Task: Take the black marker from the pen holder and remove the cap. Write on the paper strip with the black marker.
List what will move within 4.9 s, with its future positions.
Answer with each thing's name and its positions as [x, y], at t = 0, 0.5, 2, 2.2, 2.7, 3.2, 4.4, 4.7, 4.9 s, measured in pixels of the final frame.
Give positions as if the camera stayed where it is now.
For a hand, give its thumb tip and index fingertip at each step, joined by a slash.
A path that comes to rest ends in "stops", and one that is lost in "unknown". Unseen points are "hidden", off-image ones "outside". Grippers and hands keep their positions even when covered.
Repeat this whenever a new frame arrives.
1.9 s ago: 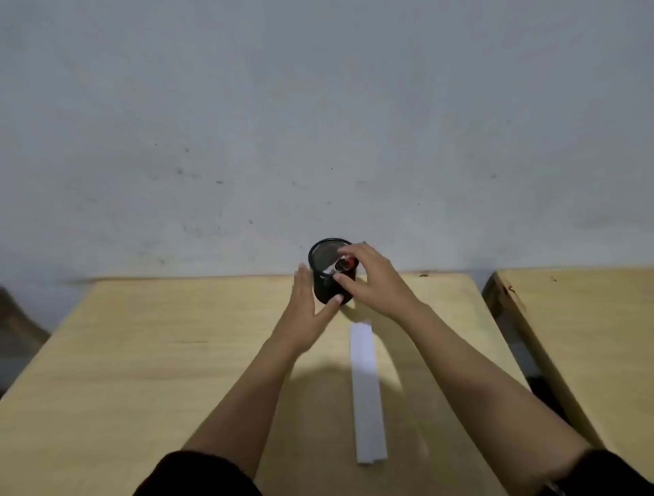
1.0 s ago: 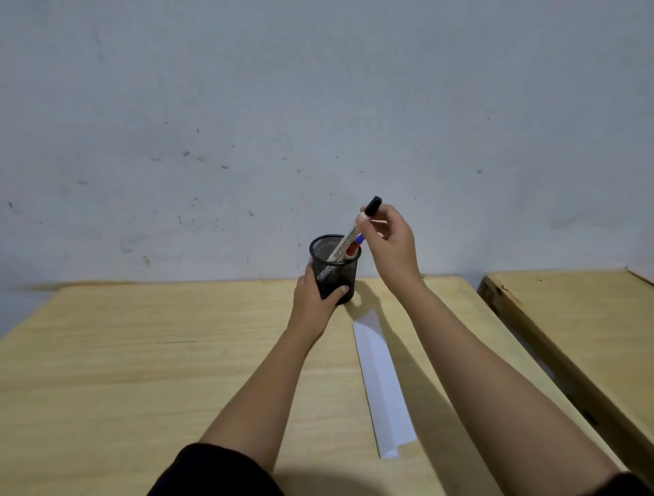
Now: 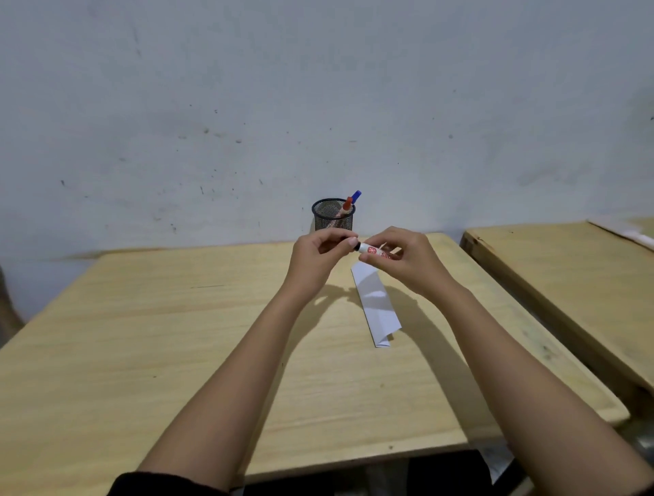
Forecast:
black marker: [376, 252] [392, 245] [405, 248] [416, 247] [416, 247] [386, 240] [379, 240] [397, 242] [401, 244]
black marker cap: [356, 245] [345, 246] [289, 281] stops
left hand: [354, 242]/[358, 238] [341, 243]/[344, 239] [302, 272]/[284, 263] [351, 285]/[345, 265] [379, 317]/[375, 292] [379, 317]/[367, 283] stops
right hand: [360, 257]/[359, 249] [396, 245]/[400, 237] [391, 240]/[396, 242] [405, 235]/[406, 238] [407, 235]/[402, 239] [357, 244]/[368, 245] [358, 253]/[365, 252] [371, 241]/[377, 245] [377, 241]/[378, 245]

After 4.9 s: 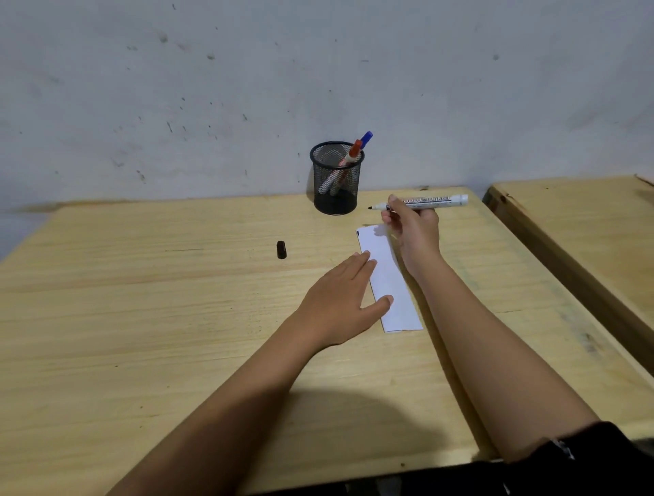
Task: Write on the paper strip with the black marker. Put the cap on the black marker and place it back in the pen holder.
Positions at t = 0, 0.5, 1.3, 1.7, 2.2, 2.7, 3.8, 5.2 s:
black marker: [420, 204] [436, 195] [415, 193] [420, 196] [436, 199] [430, 184] [413, 124] [356, 155]
black marker cap: [281, 250] [300, 235] [340, 205] [351, 208] [376, 212] [371, 188] [455, 86] [365, 140]
left hand: [388, 293]/[375, 254] [306, 241]/[299, 210] [339, 212]/[340, 200] [350, 212]/[354, 201] [373, 215]/[377, 207] [368, 185]/[370, 188] [340, 180]/[322, 175] [354, 186]/[331, 166]
right hand: [390, 199]/[391, 204] [401, 200]/[408, 194] [376, 198]/[383, 191] [379, 203]/[385, 195] [396, 207]/[402, 200] [433, 168]/[409, 176] [398, 118]/[415, 105] [352, 148]/[359, 141]

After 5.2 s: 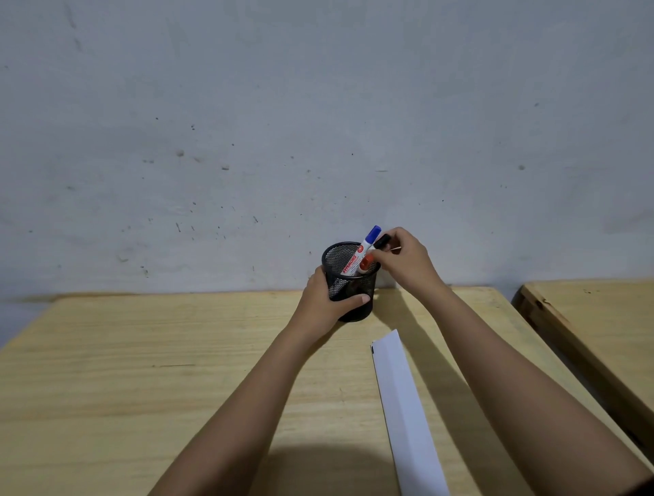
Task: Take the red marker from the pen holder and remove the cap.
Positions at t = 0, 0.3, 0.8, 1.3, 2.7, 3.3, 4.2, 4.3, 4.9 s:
black marker: [372, 253] [359, 265] stops
red marker: [361, 271] [361, 271] [356, 274] [385, 240] [418, 334] [395, 331] [457, 338] [467, 345] [462, 333]
red marker cap: [367, 262] [367, 262] [363, 265] [429, 213] [337, 331] [321, 350] [286, 366] [286, 366] [284, 371]
left hand: [369, 295]/[345, 266] [368, 296]/[344, 267] [372, 295]/[348, 268] [339, 284]/[333, 281] [337, 317]/[342, 311] [318, 321]/[332, 341] [288, 368]/[284, 359] [298, 355]/[279, 325] [404, 424]/[403, 386]
right hand: [368, 252]/[376, 244] [388, 256]/[389, 249] [357, 273]/[350, 267] [397, 223]/[398, 218] [422, 337]/[429, 328] [387, 344]/[397, 332] [435, 328]/[454, 336] [418, 344]/[441, 342] [411, 334]/[429, 331]

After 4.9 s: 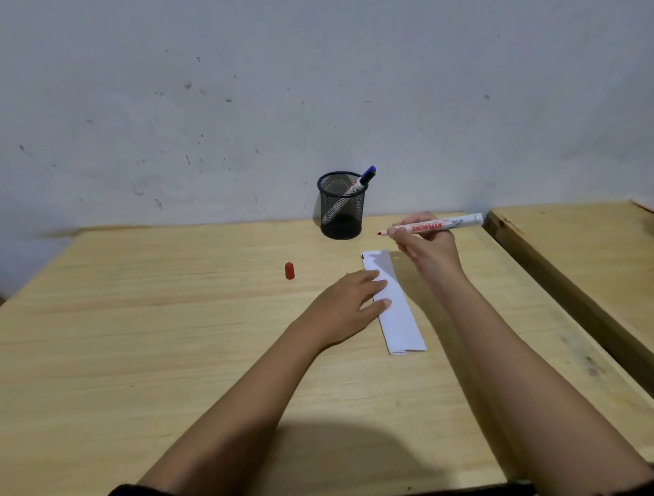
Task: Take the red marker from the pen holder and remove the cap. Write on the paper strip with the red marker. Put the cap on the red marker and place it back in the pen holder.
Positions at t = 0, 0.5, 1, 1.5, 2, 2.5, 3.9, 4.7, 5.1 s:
red marker: [431, 225] [398, 223] [394, 225] [393, 222] [414, 224] [443, 219] [432, 214] [396, 156] [369, 161]
red marker cap: [289, 271] [289, 271] [289, 271] [289, 271] [289, 271] [291, 269] [362, 215] [431, 139] [403, 158]
left hand: [387, 297]/[386, 277] [387, 298]/[379, 264] [387, 297]/[381, 263] [387, 297]/[380, 263] [385, 296]/[375, 268] [297, 265]/[285, 255] [362, 216]/[363, 206] [355, 191]/[324, 183] [354, 219]/[335, 190]
right hand: [391, 229]/[406, 224] [373, 239]/[381, 237] [372, 238]/[378, 235] [372, 238]/[378, 235] [387, 221]/[392, 218] [405, 215]/[406, 211] [413, 196]/[391, 204] [378, 181]/[388, 170] [366, 176]/[373, 170]

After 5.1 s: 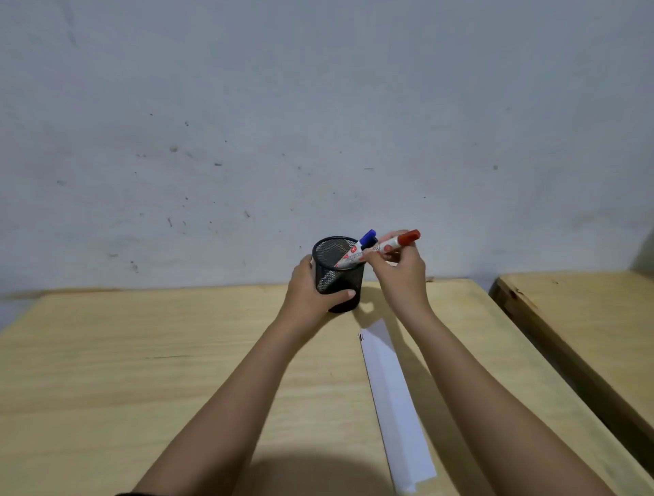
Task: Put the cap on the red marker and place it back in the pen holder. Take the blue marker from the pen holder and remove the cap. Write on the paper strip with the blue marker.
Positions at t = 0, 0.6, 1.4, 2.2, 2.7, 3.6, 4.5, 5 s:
red marker: [373, 252] [349, 264] [345, 280] stops
red marker cap: [409, 237] [370, 244] stops
blue marker: [348, 256] [348, 256] [345, 258] [362, 270] [377, 330] [411, 316] [446, 328] [438, 316]
blue marker cap: [368, 237] [368, 237] [359, 223] [343, 239] [338, 303] [334, 303] [301, 343] [286, 362]
left hand: [352, 294]/[331, 261] [355, 288]/[331, 257] [352, 284]/[333, 265] [327, 273]/[315, 251] [336, 308]/[340, 304] [323, 303]/[334, 312] [307, 335]/[302, 319] [388, 390]/[380, 373]
right hand: [367, 250]/[375, 245] [354, 251]/[370, 242] [346, 238]/[355, 238] [353, 262]/[348, 248] [369, 328]/[360, 321] [383, 313]/[388, 305] [411, 314]/[415, 314] [393, 309]/[406, 307]

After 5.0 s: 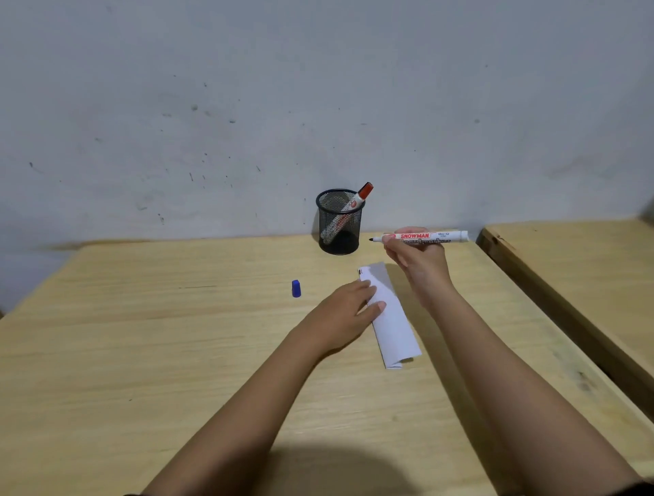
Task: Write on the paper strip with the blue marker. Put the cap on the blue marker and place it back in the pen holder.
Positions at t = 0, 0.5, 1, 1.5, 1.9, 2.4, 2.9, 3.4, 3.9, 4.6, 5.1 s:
blue marker: [420, 237] [396, 239] [396, 239] [394, 238] [394, 238] [407, 244] [444, 236] [442, 236] [423, 238] [427, 236] [373, 237]
blue marker cap: [296, 288] [296, 288] [296, 288] [296, 288] [296, 288] [296, 288] [309, 279] [324, 268] [352, 242] [367, 253] [335, 219]
left hand: [381, 303]/[375, 296] [380, 306]/[370, 272] [380, 305]/[370, 274] [382, 306]/[371, 274] [382, 305]/[372, 285] [383, 304]/[372, 276] [327, 278]/[320, 252] [320, 271]/[323, 278] [346, 244]/[353, 246] [358, 246]/[372, 265] [328, 207]/[337, 213]
right hand: [384, 238]/[395, 235] [370, 252]/[376, 250] [373, 249]/[379, 249] [372, 249]/[381, 252] [371, 251]/[381, 249] [376, 240]/[386, 241] [405, 231]/[410, 226] [400, 232]/[405, 228] [378, 241]/[381, 234] [380, 246]/[385, 240] [388, 251]/[389, 241]

